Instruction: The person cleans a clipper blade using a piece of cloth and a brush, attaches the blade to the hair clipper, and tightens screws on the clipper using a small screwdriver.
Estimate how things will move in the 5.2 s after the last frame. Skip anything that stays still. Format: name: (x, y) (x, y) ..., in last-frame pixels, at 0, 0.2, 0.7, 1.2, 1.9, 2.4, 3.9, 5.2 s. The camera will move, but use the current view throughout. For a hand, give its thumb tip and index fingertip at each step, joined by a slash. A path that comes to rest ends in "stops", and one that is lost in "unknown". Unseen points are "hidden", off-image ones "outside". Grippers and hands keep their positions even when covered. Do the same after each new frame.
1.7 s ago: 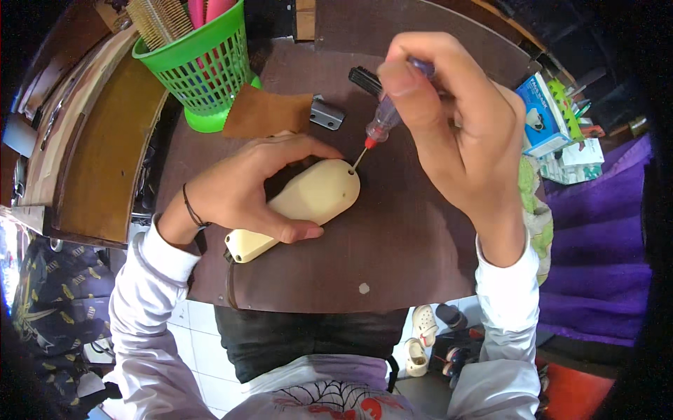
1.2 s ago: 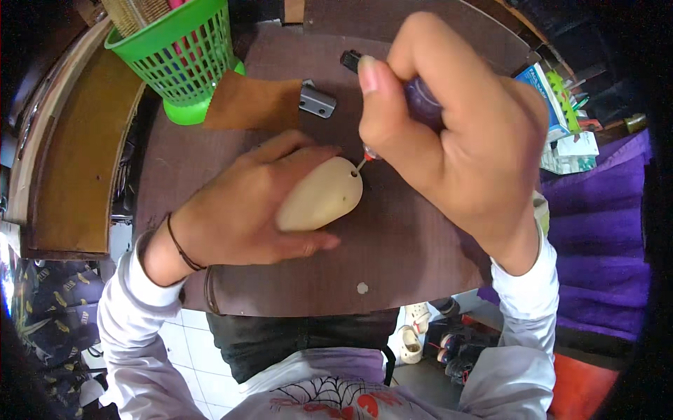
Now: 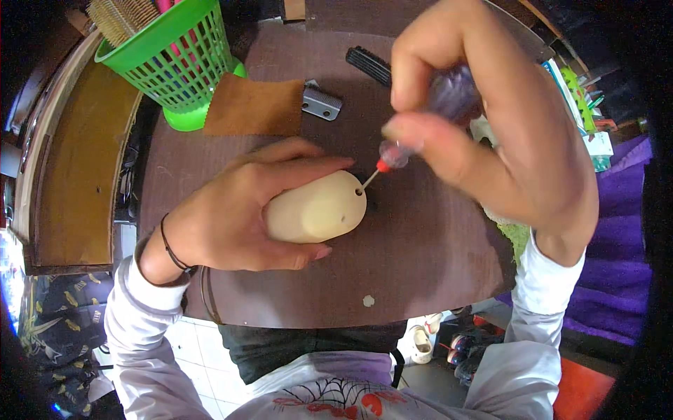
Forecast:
cream and black hair clipper: (300, 213) (296, 213) (316, 217) (296, 197) (254, 171) (267, 161) (280, 171) (273, 180)
small screwdriver with purple handle and red collar: (400, 147) (393, 139) (433, 179) (456, 191) (401, 118) (393, 132) (393, 146) (381, 149)
left hand: (315, 258)/(348, 172) (312, 262)/(341, 174) (327, 260)/(318, 176) (314, 259)/(302, 170) (297, 166)/(305, 122) (303, 168)/(304, 103) (308, 145)/(303, 100) (313, 168)/(327, 117)
right hand: (345, 104)/(393, 76) (361, 152)/(404, 116) (424, 153)/(444, 136) (459, 235)/(454, 204) (399, 142)/(383, 100) (402, 146)/(388, 112) (396, 145)/(354, 134) (392, 178)/(378, 140)

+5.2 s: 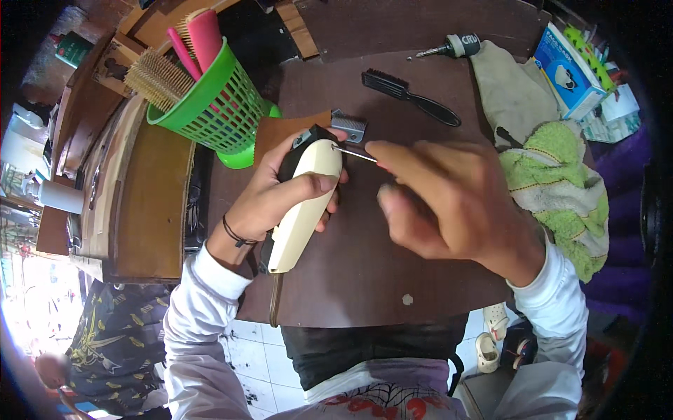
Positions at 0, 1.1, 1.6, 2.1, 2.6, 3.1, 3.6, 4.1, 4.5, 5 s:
cream and black hair clipper: (305, 202) (311, 205) (312, 207) (310, 208) (310, 210) (308, 210) (310, 212) stops
small screwdriver with purple handle and red collar: (381, 164) (372, 158) (381, 160) (383, 163) (372, 160) (374, 161) (369, 158) (357, 153) (371, 152) (390, 164)
left hand: (332, 188)/(341, 144) (340, 188)/(345, 145) (341, 190)/(346, 147) (337, 191)/(347, 150) (338, 194)/(344, 152) (340, 194)/(346, 151) (343, 195)/(347, 149) (347, 192)/(346, 147) (350, 191)/(349, 147) (347, 200)/(348, 152)
right hand: (396, 186)/(375, 157) (401, 175)/(395, 159) (404, 183)/(394, 169) (405, 182)/(407, 167) (405, 164)/(403, 152) (405, 177)/(403, 167) (393, 172)/(391, 166) (375, 172)/(381, 163) (382, 167)/(390, 158) (361, 172)/(359, 155)

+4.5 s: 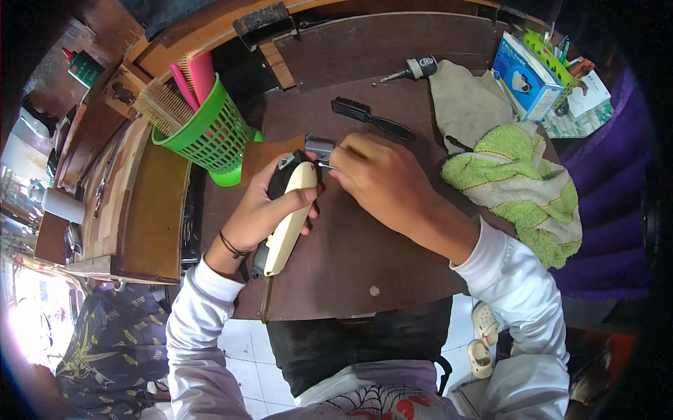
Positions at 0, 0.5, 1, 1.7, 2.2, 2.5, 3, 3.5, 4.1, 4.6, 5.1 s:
cream and black hair clipper: (289, 214) (287, 217) (284, 218) (278, 216) (279, 215) (281, 215) (268, 207) stops
small screwdriver with purple handle and red collar: (330, 167) (344, 175) (353, 134) (364, 84) (401, 59) (421, 46) (309, 157) (319, 156) (320, 158) stops
stubby black and grey screwdriver: (416, 69) (416, 69) (416, 69) (416, 69) (412, 71) (414, 66) (400, 71) stops
left hand: (313, 198)/(314, 165) (310, 204)/(313, 168) (308, 207)/(313, 172) (300, 202)/(308, 167) (303, 202)/(311, 167) (305, 201)/(313, 166) (279, 184)/(293, 152) (288, 182)/(294, 152) stops
right hand: (340, 178)/(345, 171) (322, 182)/(319, 169) (327, 184)/(329, 178) (381, 99)/(375, 83) (428, 78)/(416, 60) (431, 65)/(420, 44) (326, 163)/(313, 153) (332, 162)/(320, 152) (334, 165)/(321, 154) stops

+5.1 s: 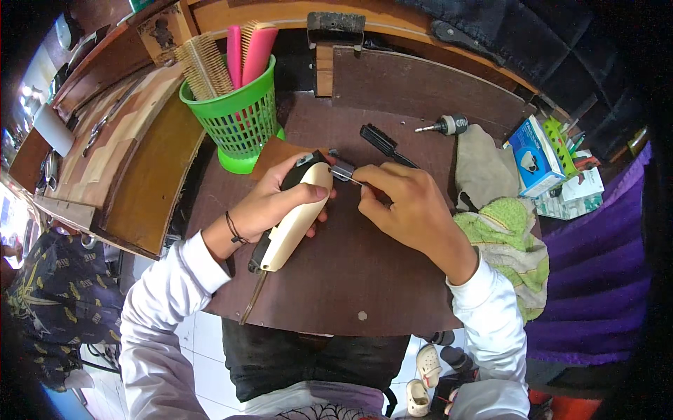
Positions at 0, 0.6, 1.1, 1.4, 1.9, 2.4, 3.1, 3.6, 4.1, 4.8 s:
small screwdriver with purple handle and red collar: (360, 184) (373, 193) (369, 185) (380, 197) (379, 199) (366, 200) (369, 196) stops
left hand: (326, 195)/(333, 167) (315, 187)/(329, 167) (317, 187)/(330, 163) (320, 190)/(332, 166) (319, 189)/(333, 167) (324, 199)/(336, 176) (327, 204)/(338, 179) (325, 201)/(336, 179) stops
right hand: (369, 194)/(362, 181) (381, 200)/(372, 188) (380, 192)/(382, 188) (371, 206)/(378, 200) (372, 201)/(379, 193) (342, 193)/(345, 204) (345, 187)/(346, 192) (346, 189)/(351, 181) (344, 190)/(350, 189) (344, 185)/(346, 190)

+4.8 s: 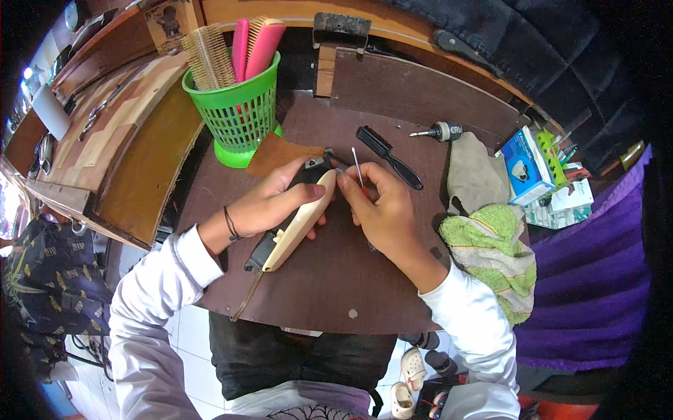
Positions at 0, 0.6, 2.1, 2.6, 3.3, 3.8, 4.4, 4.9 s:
cream and black hair clipper: (296, 216) (295, 216) (296, 215) (296, 216) (278, 194) (282, 198) (300, 201) (301, 193)
small screwdriver with purple handle and red collar: (365, 193) (365, 192) (364, 195) (370, 196) (367, 194) (368, 121) (443, 110) (389, 378)
left hand: (322, 194)/(333, 179) (321, 192)/(331, 182) (320, 191)/(332, 182) (319, 191)/(331, 180) (271, 147)/(309, 143) (280, 152)/(309, 151) (304, 160)/(326, 153) (303, 160)/(324, 155)
right hand: (341, 183)/(343, 189) (342, 181)/(340, 186) (340, 183)/(341, 189) (342, 185)/(346, 182) (351, 189)/(348, 178) (370, 148)/(371, 148) (426, 109)/(432, 117) outside/(472, 393)

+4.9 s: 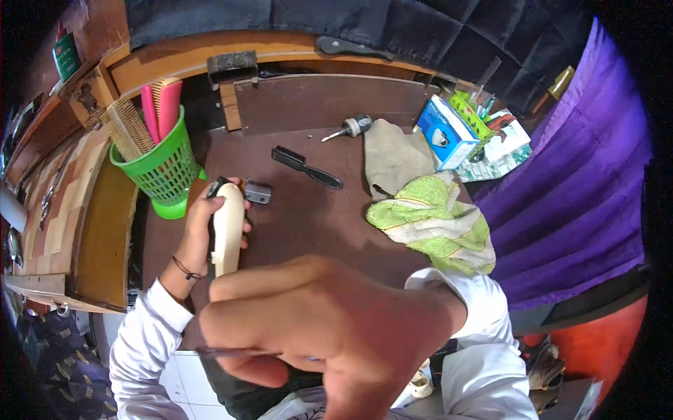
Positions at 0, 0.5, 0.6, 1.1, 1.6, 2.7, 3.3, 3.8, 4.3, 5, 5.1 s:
cream and black hair clipper: (226, 228) (214, 235) (206, 231) (197, 231) (198, 230) (206, 229) (206, 229) (211, 231) stops
small screwdriver with purple handle and red collar: (276, 355) (296, 214) (298, 201) (270, 227) (260, 271) (261, 255) (263, 257) (262, 260) (240, 267) stops
left hand: (217, 200)/(236, 188) (204, 198)/(224, 184) (197, 195)/(223, 183) (176, 197)/(203, 186) (172, 193)/(204, 183) (185, 184)/(210, 187) (184, 187)/(210, 187) (190, 186)/(212, 193) (193, 185)/(215, 197) (182, 190)/(202, 212) (180, 191)/(200, 211)
right hand: outside/(340, 361) (241, 219)/(255, 212) (276, 183)/(270, 191) (262, 237)/(241, 224) (265, 266)/(245, 258) (265, 265)/(255, 259) (267, 266)/(256, 257) (262, 266)/(255, 266) (253, 270)/(243, 263) (262, 273)/(241, 269) (265, 272)/(241, 267)

